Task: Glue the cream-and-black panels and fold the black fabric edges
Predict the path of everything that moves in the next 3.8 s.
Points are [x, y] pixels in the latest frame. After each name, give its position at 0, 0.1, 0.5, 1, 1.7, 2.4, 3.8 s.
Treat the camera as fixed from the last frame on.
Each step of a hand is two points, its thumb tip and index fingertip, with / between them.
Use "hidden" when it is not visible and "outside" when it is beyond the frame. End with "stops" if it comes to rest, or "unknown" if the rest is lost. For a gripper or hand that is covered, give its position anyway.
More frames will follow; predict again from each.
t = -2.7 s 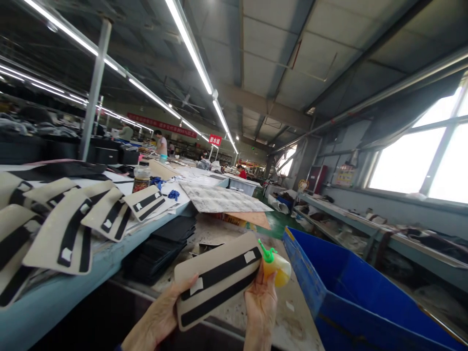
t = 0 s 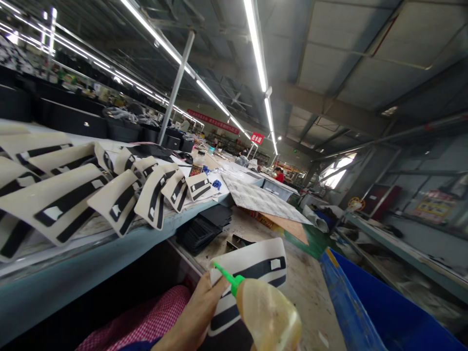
yellow glue bottle with green nozzle: hidden hidden hidden hidden [286, 305] [298, 293] [303, 292]
cream panel with black stripes: [247, 281] [247, 281] [247, 280] [250, 283] [250, 288] [246, 285] [247, 298]
left hand: [239, 272]/[239, 269] [239, 271]/[238, 268] [236, 272]/[231, 271] [238, 276]/[231, 274] [236, 276]/[230, 275] [233, 273]/[228, 275] [241, 280]/[235, 285]

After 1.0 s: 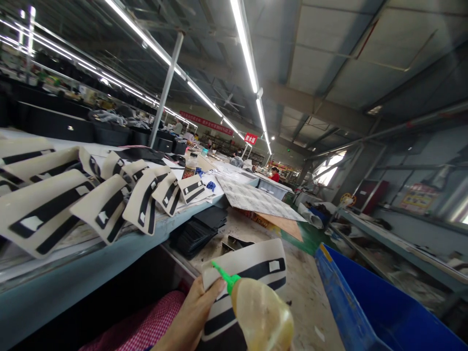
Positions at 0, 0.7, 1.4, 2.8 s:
yellow glue bottle with green nozzle: hidden [280, 302] [291, 290] [296, 288]
cream panel with black stripes: [244, 284] [243, 288] [239, 286] [240, 298]
left hand: [230, 277]/[224, 275] [229, 277]/[223, 277] [226, 275]/[222, 277] [234, 281]/[228, 287]

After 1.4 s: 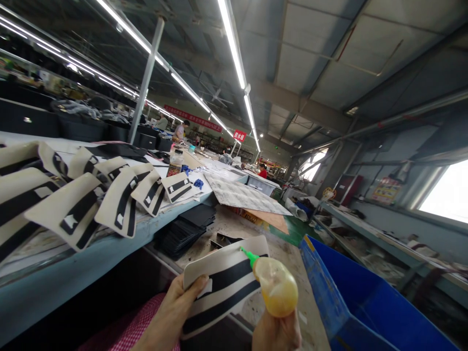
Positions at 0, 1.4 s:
cream panel with black stripes: [224, 284] [225, 296]
left hand: [210, 274]/[207, 277] [218, 280]/[213, 286]
right hand: [272, 296]/[268, 291] [279, 285]/[278, 287]

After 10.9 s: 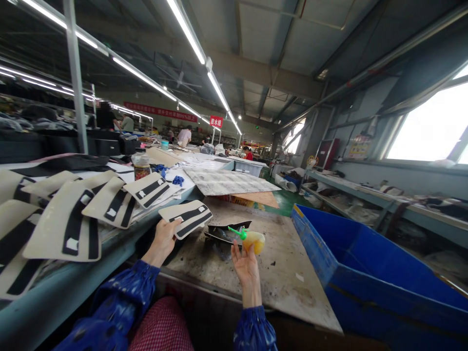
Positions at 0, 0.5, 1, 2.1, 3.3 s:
yellow glue bottle with green nozzle: [253, 241] [261, 257] [261, 261] hidden [252, 252]
cream panel with black stripes: [186, 217] [183, 216] [205, 205] [198, 225] [198, 225]
cream panel with black stripes: [222, 241] [216, 260] [216, 260] [216, 260] [212, 267]
left hand: [179, 211]/[181, 211] [176, 209]/[178, 209] [198, 200]/[198, 199] [212, 254]/[214, 246] [196, 267]/[198, 261]
right hand: [252, 241]/[245, 238] [258, 257]/[249, 252] [260, 264]/[251, 262] unknown

